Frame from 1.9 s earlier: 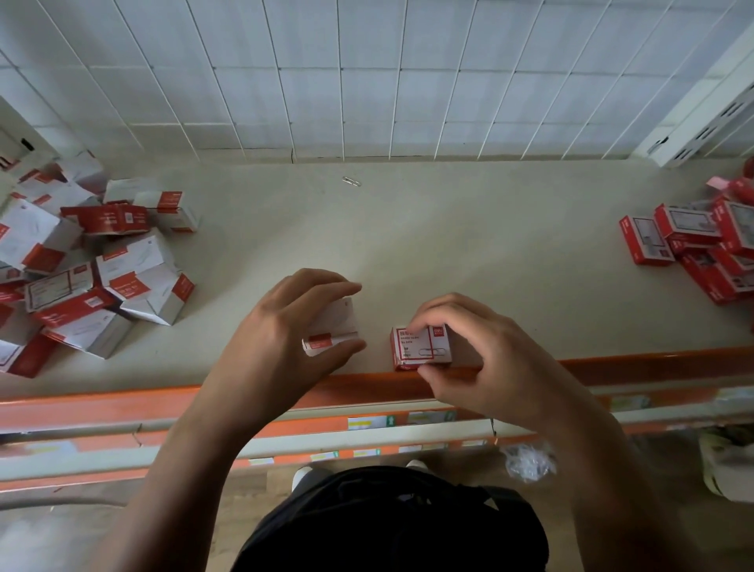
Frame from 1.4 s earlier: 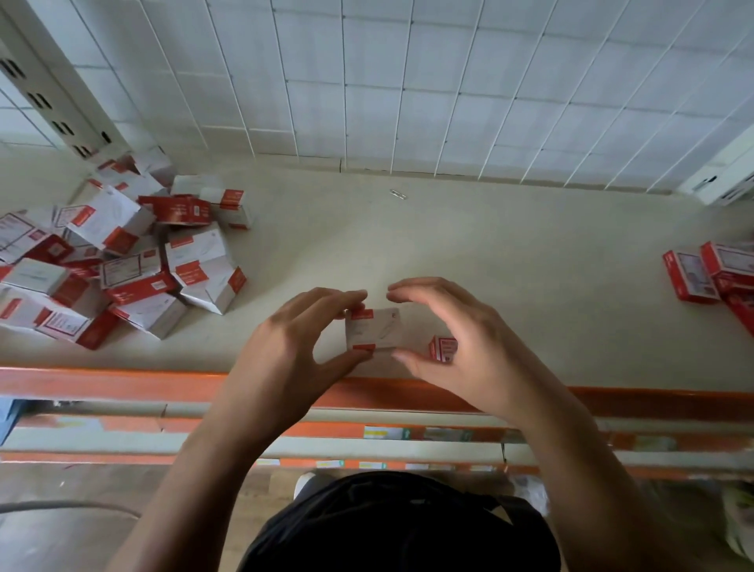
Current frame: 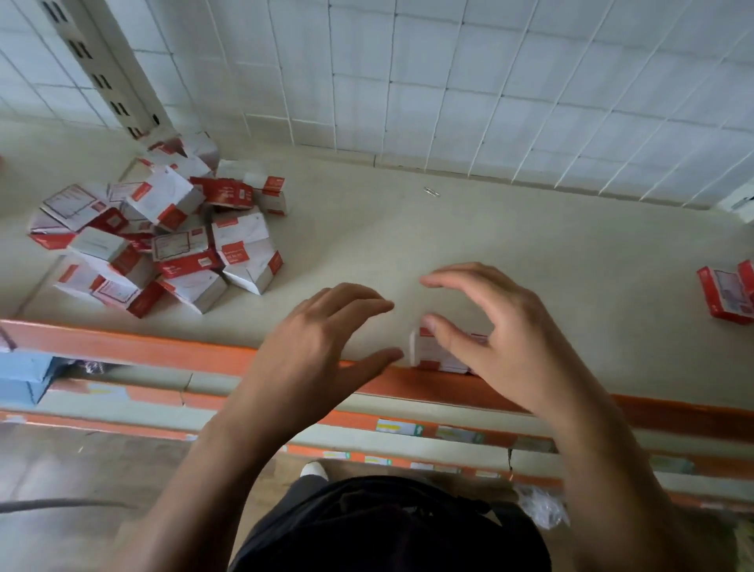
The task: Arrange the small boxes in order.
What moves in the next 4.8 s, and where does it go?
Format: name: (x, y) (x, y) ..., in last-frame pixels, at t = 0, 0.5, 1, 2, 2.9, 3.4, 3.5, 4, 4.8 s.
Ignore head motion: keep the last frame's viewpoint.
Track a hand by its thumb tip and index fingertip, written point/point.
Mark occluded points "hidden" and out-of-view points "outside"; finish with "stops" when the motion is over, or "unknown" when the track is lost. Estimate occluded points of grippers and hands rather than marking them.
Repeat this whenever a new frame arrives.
white paper clip box with red tabs: (240, 236) (240, 236) (243, 245) (468, 299) (383, 335) (383, 338) (382, 330) (386, 341) (390, 344)
white paper clip box with red tabs: (108, 254) (108, 254) (98, 249) (391, 309) (371, 285) (371, 285) (371, 285) (371, 285) (388, 277)
left hand: (400, 349)/(392, 305) (158, 322)/(149, 293) (131, 266)/(83, 232) (407, 323)/(414, 277) (367, 355)/(360, 306) (363, 357)/(364, 312) (359, 346)/(361, 307) (367, 334)/(365, 325) (385, 299)/(386, 256)
right hand: (427, 316)/(427, 281) (240, 260)/(237, 214) (239, 264)/(231, 218) (459, 323)/(470, 271) (381, 357)/(375, 310) (381, 356)/(375, 315) (383, 351)/(374, 307) (394, 355)/(386, 312) (421, 301)/(419, 263)

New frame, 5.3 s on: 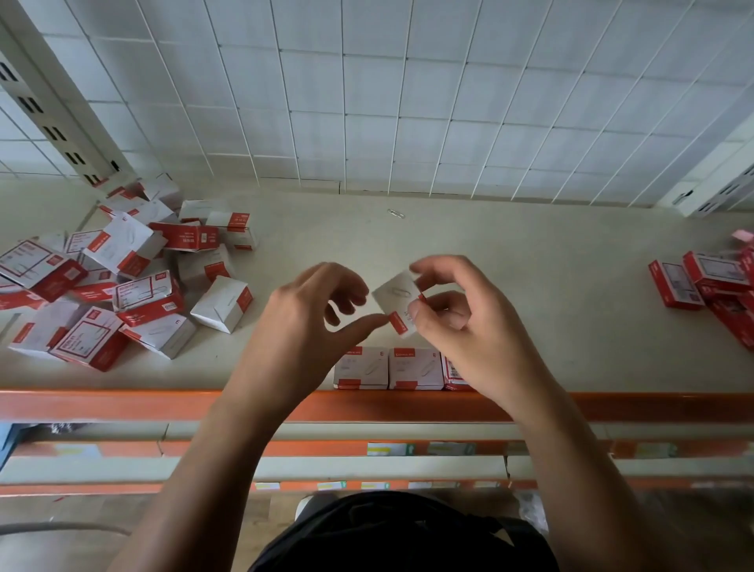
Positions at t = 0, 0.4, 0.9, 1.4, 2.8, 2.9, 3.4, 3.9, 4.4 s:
white paper clip box with red tabs: (399, 301) (413, 292) (414, 317) (415, 330) stops
white paper clip box with red tabs: (222, 304) (222, 304) (222, 304) (222, 304) (227, 299) (232, 298) (374, 289) (478, 309) (423, 281)
white paper clip box with red tabs: (125, 246) (125, 246) (125, 246) (125, 246) (125, 246) (128, 235) (284, 280) (408, 329) (406, 329)
left hand: (387, 315)/(368, 293) (406, 324)/(402, 276) (379, 326)/(391, 279) (383, 342)/(389, 321) (108, 268)/(104, 227) (134, 268)/(124, 224) (281, 307)/(293, 259) (414, 352)/(426, 313) (412, 310)/(407, 267)
right hand: (414, 308)/(412, 271) (425, 307)/(431, 260) (418, 332)/(411, 298) (424, 344)/(409, 313) (208, 321)/(211, 276) (211, 322)/(219, 275) (347, 315)/(364, 263) (457, 334)/(469, 277) (412, 301)/(422, 248)

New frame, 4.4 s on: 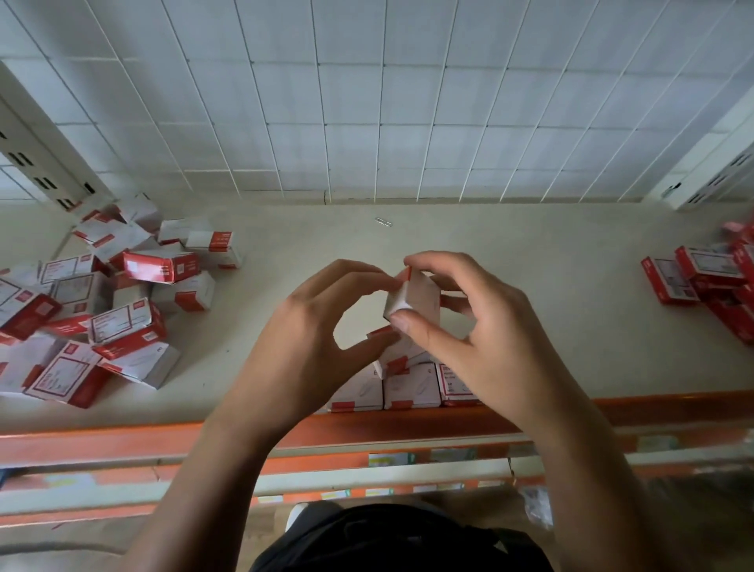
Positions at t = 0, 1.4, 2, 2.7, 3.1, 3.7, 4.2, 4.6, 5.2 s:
white paper clip box with red tabs: (412, 300) (330, 314) (351, 343) (353, 352) stops
white paper clip box with red tabs: (401, 353) (401, 353) (414, 320) (404, 322) (388, 322) (406, 297) (398, 309) (399, 310) (405, 309)
left hand: (402, 329)/(395, 284) (333, 330)/(323, 290) (352, 352)/(350, 318) (371, 313)/(364, 297) (360, 311)/(368, 304) (364, 298)/(367, 281) (374, 343)/(376, 325) (368, 349)/(369, 330) (355, 344)/(355, 324)
right hand: (401, 322)/(409, 264) (362, 367)/(367, 284) (398, 345)/(399, 296) (384, 357)/(393, 292) (372, 355)/(379, 291) (415, 311)/(408, 285) (415, 329)/(401, 313) (415, 345)/(407, 317) (403, 325)/(396, 305)

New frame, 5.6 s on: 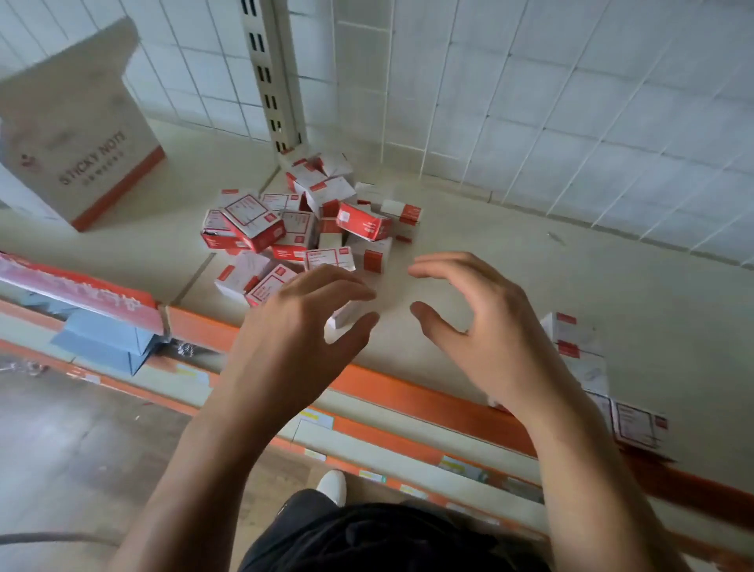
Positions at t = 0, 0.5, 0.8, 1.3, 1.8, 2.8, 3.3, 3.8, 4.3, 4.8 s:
red box with framed white label: (330, 261) (328, 268) (340, 264) (507, 289) (672, 349) (676, 369) (642, 389) (635, 387) stops
red box with framed white label: (252, 222) (261, 221) (267, 228) (433, 269) (586, 339) (620, 359) (603, 352) (588, 340) (654, 352) (648, 331)
left hand: (374, 314)/(376, 294) (255, 256)/(248, 224) (272, 247)/(257, 199) (441, 298)/(442, 240) (610, 369)/(612, 309) (683, 379)/(679, 310) (612, 348)/(617, 316) (600, 370)/(593, 300) (634, 369)/(654, 313) (656, 351)/(657, 286)
right hand: (419, 306)/(413, 271) (331, 288)/(323, 251) (337, 281)/(338, 237) (498, 312)/(516, 263) (663, 369)/(683, 324) (679, 385)/(680, 344) (651, 402)/(635, 373) (651, 366)/(636, 342) (683, 339)/(661, 321) (657, 341)/(653, 315)

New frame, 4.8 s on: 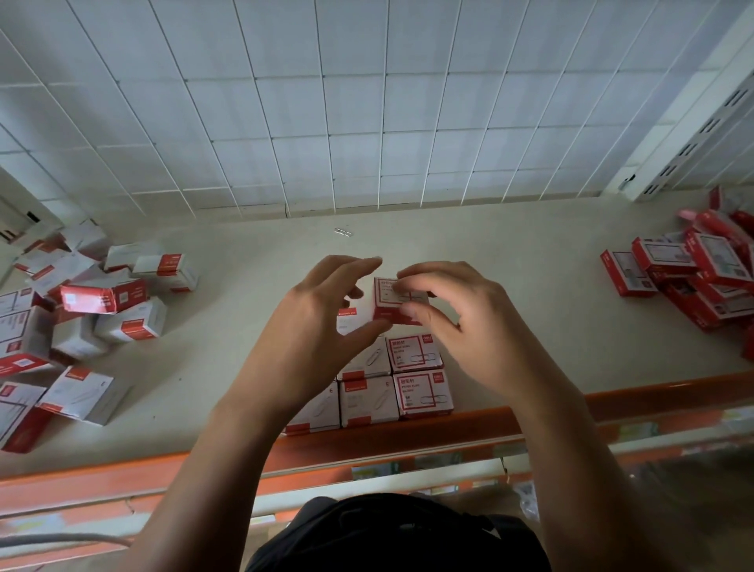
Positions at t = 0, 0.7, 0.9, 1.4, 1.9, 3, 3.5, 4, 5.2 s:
red box with framed white label: (399, 301) (404, 321) (395, 321) stops
white paper clip box with red tabs: (82, 395) (82, 395) (82, 395) (82, 395) hidden (121, 358) (326, 311) (378, 305) (301, 319)
red box with framed white label: (20, 340) (20, 340) (20, 340) (20, 340) (20, 340) (31, 346) (260, 345) (325, 365) (329, 366)
left hand: (393, 322)/(382, 261) (356, 340)/(356, 316) (320, 353)/(324, 337) (322, 363)/(325, 349) (120, 404)/(123, 378) (36, 377)/(11, 326) (267, 379)/(257, 325) (340, 394)/(329, 341) (267, 306)/(265, 271)
right hand: (407, 308)/(402, 284) (407, 334)/(398, 316) (388, 347)/(375, 326) (366, 369)/(349, 351) (186, 374)/(173, 351) (122, 383)/(106, 339) (326, 333)/(326, 285) (379, 330)/(377, 286) (302, 321)/(293, 294)

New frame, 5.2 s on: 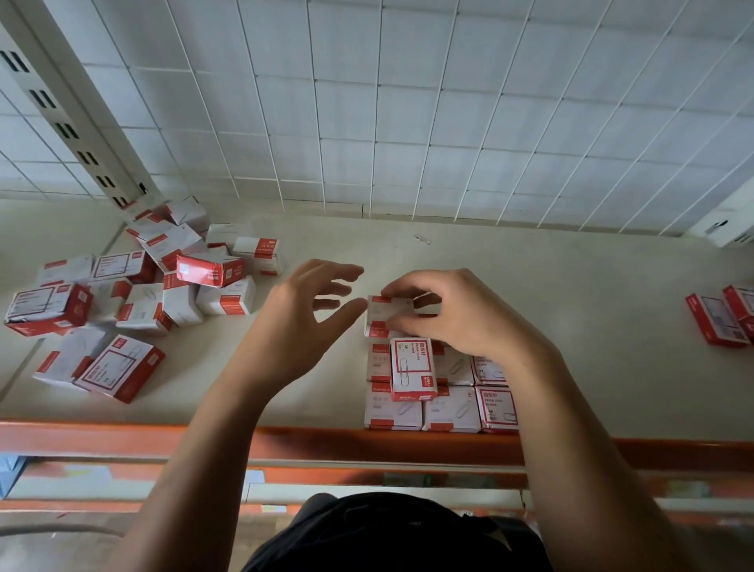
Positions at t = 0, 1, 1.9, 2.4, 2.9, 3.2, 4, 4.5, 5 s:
red box with framed white label: (412, 368) (412, 368) (412, 366) (438, 337) (465, 337) (470, 326) (478, 298) stops
left hand: (366, 300)/(365, 267) (393, 324)/(401, 310) (413, 399)/(407, 329) (447, 382)/(438, 303) (465, 342)/(470, 310) (468, 349)/(468, 300) (465, 309)/(467, 277) (469, 322)/(476, 301) (471, 322)/(474, 300)
right hand: (390, 320)/(381, 293) (437, 326)/(422, 312) (445, 339)/(429, 316) (466, 342)/(459, 320) (502, 338)/(488, 313) (505, 325)/(490, 299) (495, 305)/(478, 287) (502, 317)/(482, 298) (502, 319)/(506, 293)

